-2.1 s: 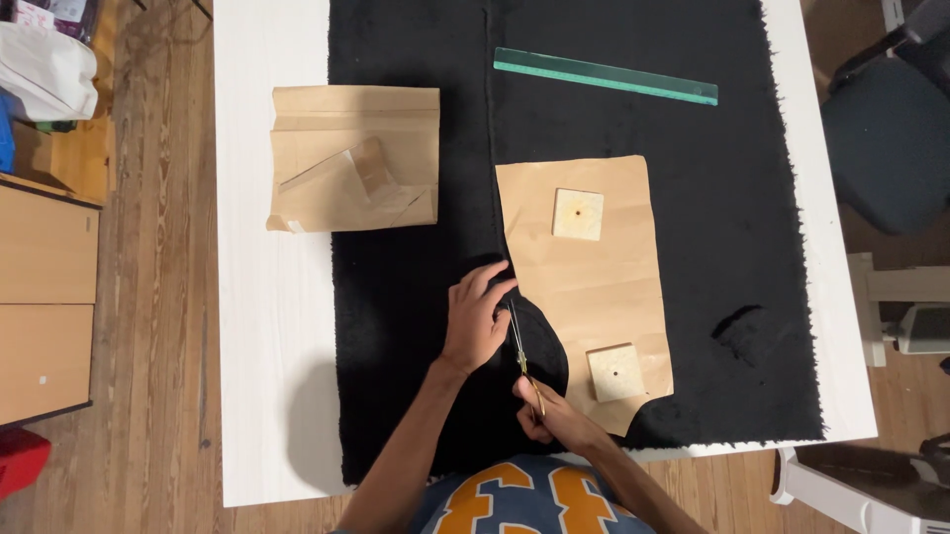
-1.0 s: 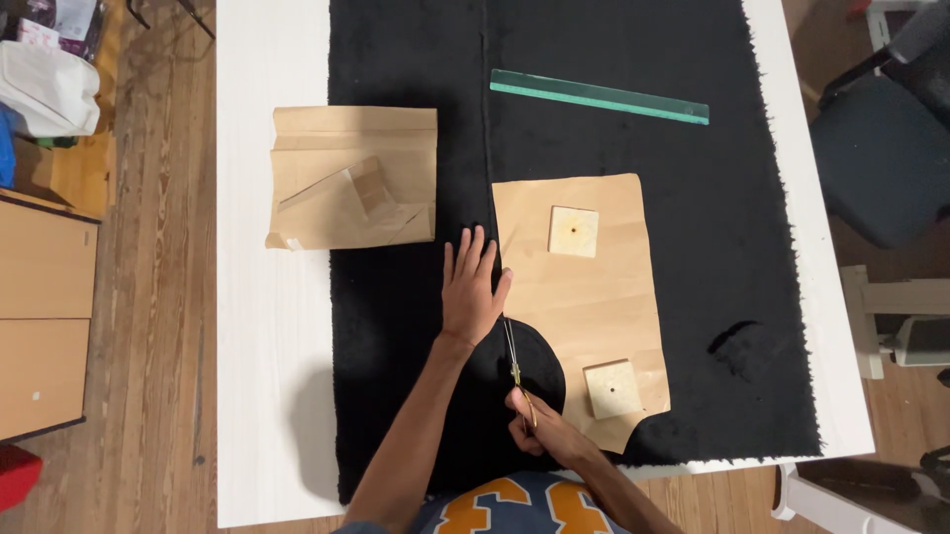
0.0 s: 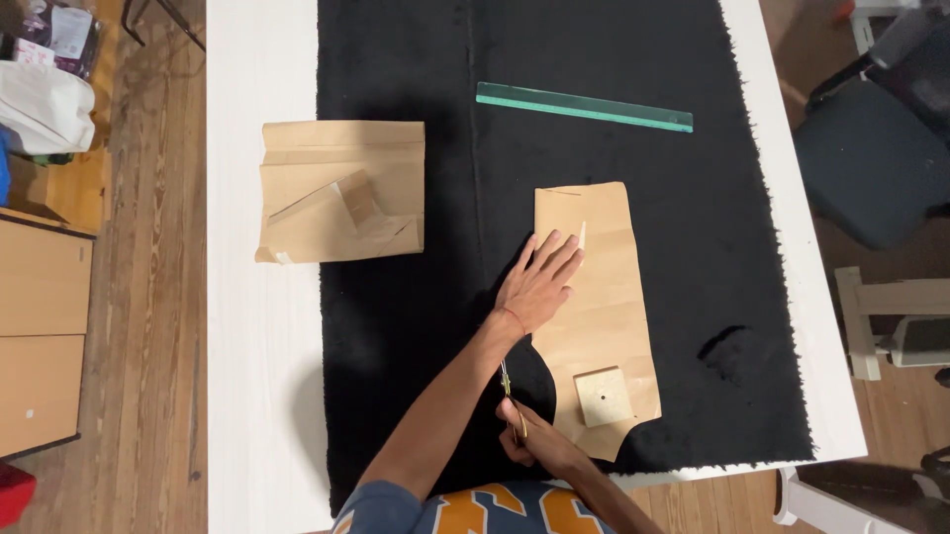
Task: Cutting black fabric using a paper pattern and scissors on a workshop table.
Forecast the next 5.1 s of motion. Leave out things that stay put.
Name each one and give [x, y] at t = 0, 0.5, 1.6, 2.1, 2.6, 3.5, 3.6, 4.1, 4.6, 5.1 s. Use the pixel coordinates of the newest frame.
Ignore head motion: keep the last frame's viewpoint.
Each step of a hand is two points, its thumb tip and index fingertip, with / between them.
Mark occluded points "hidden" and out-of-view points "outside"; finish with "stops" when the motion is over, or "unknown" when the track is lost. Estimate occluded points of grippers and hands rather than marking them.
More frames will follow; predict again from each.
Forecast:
gold-handled scissors: [506, 386] [510, 385] [513, 373] [511, 365] [509, 355] [509, 343] [510, 341] [508, 325] [506, 319] [506, 305]
left hand: [568, 289]/[579, 250] [539, 277]/[544, 243] [500, 328]/[498, 326] [499, 333]/[498, 328] [497, 335]/[495, 327] [496, 340]/[497, 331] [495, 340]/[497, 331] [495, 341]/[494, 337] stops
right hand: [508, 399]/[505, 428] [515, 402]/[511, 433] [516, 388]/[510, 417] [507, 386]/[501, 401] [508, 373]/[503, 394] [504, 358]/[503, 380] [509, 357]/[504, 380] [510, 341]/[502, 364] [505, 334]/[497, 359] [504, 321]/[506, 346]

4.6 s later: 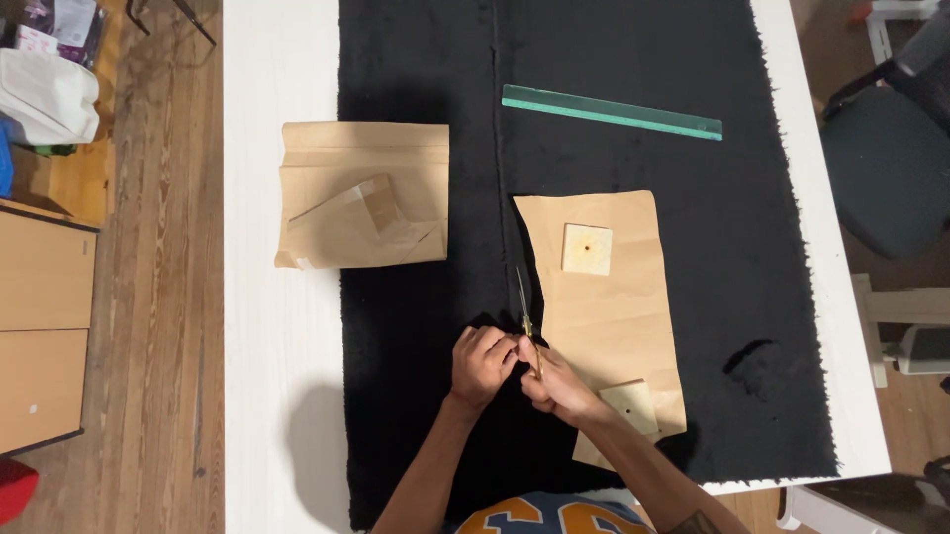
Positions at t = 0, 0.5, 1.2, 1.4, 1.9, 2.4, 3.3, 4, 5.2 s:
gold-handled scissors: [527, 323] [526, 310] [527, 295] [525, 287] [524, 279] [516, 268] [515, 252] [510, 228] [507, 200]
right hand: [526, 339]/[519, 364] [525, 326]/[527, 351] [527, 310]/[525, 331] [530, 300]/[524, 326] [522, 295]/[518, 315] [519, 281]/[512, 304] [511, 264]/[512, 285] [513, 238]/[506, 265] [507, 207]/[504, 238]

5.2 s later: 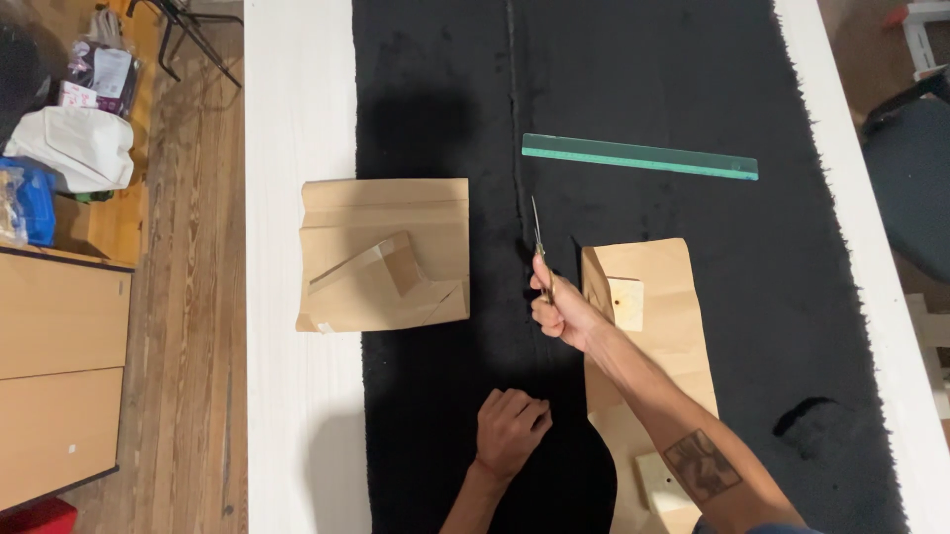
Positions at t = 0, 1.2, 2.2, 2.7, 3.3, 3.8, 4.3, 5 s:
gold-handled scissors: [540, 249] [536, 233] [630, 475] outside outside outside outside [910, 471]
brown paper bodice pattern: [649, 372] [649, 372] [650, 397] [634, 406] [657, 437] stops
left hand: [547, 409]/[541, 410] [548, 419]/[540, 419] [576, 379]/[578, 347] [543, 372]/[544, 297] [540, 374]/[536, 281] [539, 355]/[552, 304] [630, 426]/[619, 394] [945, 528]/[896, 471]
right hand: [540, 256]/[536, 286] [527, 243]/[532, 265] [674, 505]/[614, 524] outside outside outside outside [920, 509]/[906, 468]

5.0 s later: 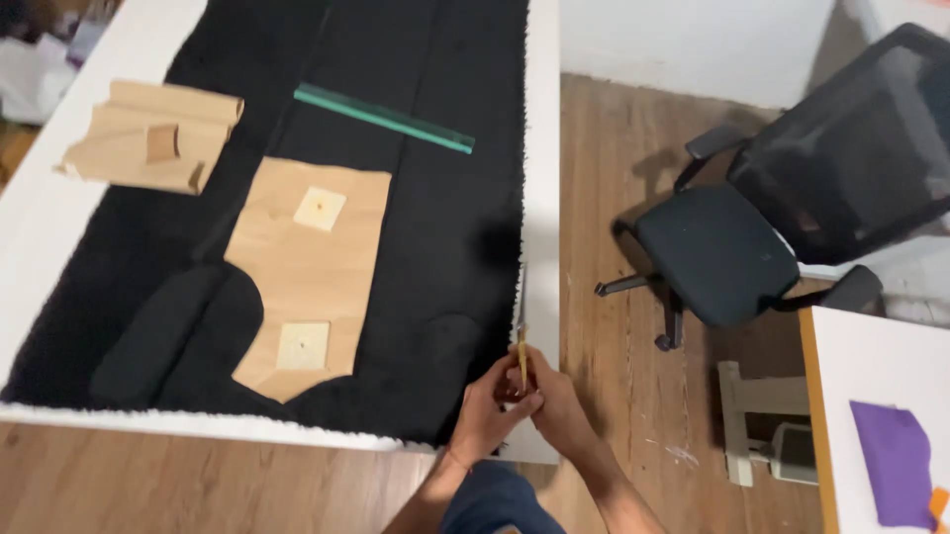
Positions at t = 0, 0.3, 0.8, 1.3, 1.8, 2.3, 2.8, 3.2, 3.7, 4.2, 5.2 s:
gold-handled scissors: [522, 349] [515, 348] [566, 350] [628, 397] [644, 435] [643, 443] [636, 445] [626, 444] [623, 438] [641, 429] [366, 267]
left hand: [535, 395]/[521, 353] [533, 398]/[528, 363] [562, 421]/[572, 381] [623, 473]/[630, 432] [640, 514]/[643, 457] [634, 520]/[641, 458] [626, 520]/[627, 464] [616, 519]/[614, 463] [613, 510]/[611, 459] [641, 498]/[631, 438] [374, 321]/[374, 332]
right hand: [523, 380]/[517, 343] [526, 385]/[517, 345] [570, 401]/[575, 361] [611, 452]/[619, 406] [615, 481]/[620, 427] [616, 483]/[617, 428] [612, 485]/[611, 426] [604, 485]/[601, 425] [601, 475]/[601, 417] [613, 471]/[609, 410] [397, 282]/[381, 264]

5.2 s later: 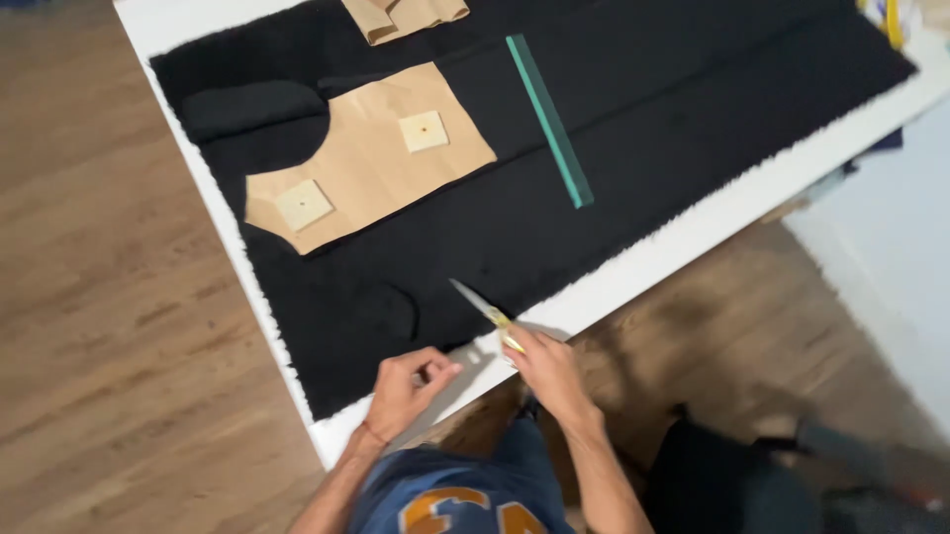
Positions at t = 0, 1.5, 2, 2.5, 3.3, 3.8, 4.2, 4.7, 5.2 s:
gold-handled scissors: [497, 319] hidden hidden hidden [459, 203] stops
green transparent ruler: [549, 122] [718, 49] [680, 121] [654, 171] [698, 83] stops
yellow measuring tape: [888, 18] [888, 18] [888, 18] outside [652, 79] [498, 115] [412, 118] [383, 98] [379, 102]
right hand: [507, 351]/[510, 325] [734, 77]/[724, 56] outside outside [673, 58]/[666, 66] [539, 101]/[538, 107] [484, 96]/[483, 100] [476, 78]/[476, 79] [474, 79]/[473, 74]

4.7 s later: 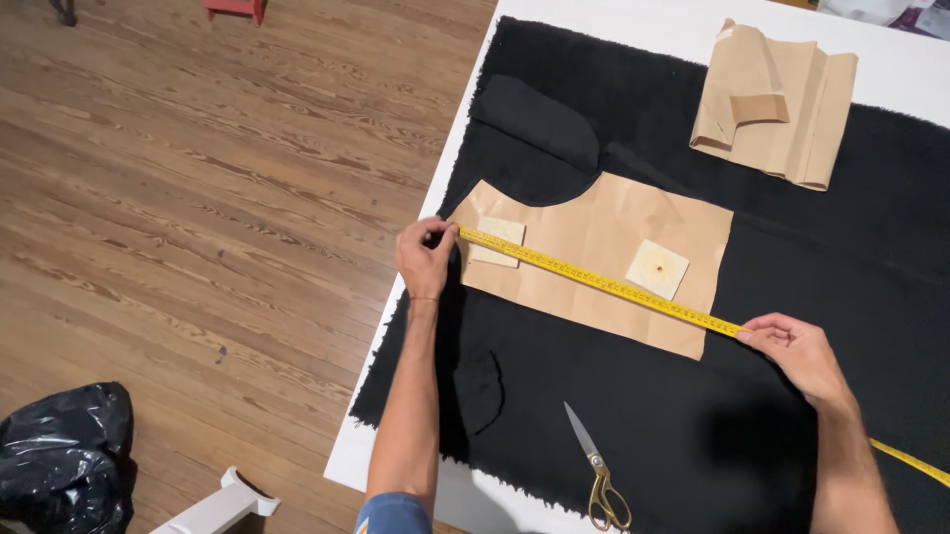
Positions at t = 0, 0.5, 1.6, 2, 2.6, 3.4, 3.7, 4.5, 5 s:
yellow measuring tape: [623, 291] [618, 286] [616, 288] [616, 283] [625, 290] [659, 297] [656, 299] [686, 304] [684, 297]
left hand: [454, 228]/[445, 225] [446, 223]/[433, 212] [435, 222]/[426, 215] [427, 227]/[417, 219] [419, 227]/[409, 222] [416, 229]/[406, 222] [413, 229]/[402, 222] [440, 227]/[407, 206] [439, 232]/[395, 212]
right hand: [742, 339]/[743, 334] [741, 334]/[747, 321] [736, 339]/[740, 325] [734, 322]/[739, 305] [758, 335]/[764, 325] [880, 348]/[868, 316] [871, 358]/[865, 311] [566, 501]/[571, 475] [592, 502]/[603, 468]

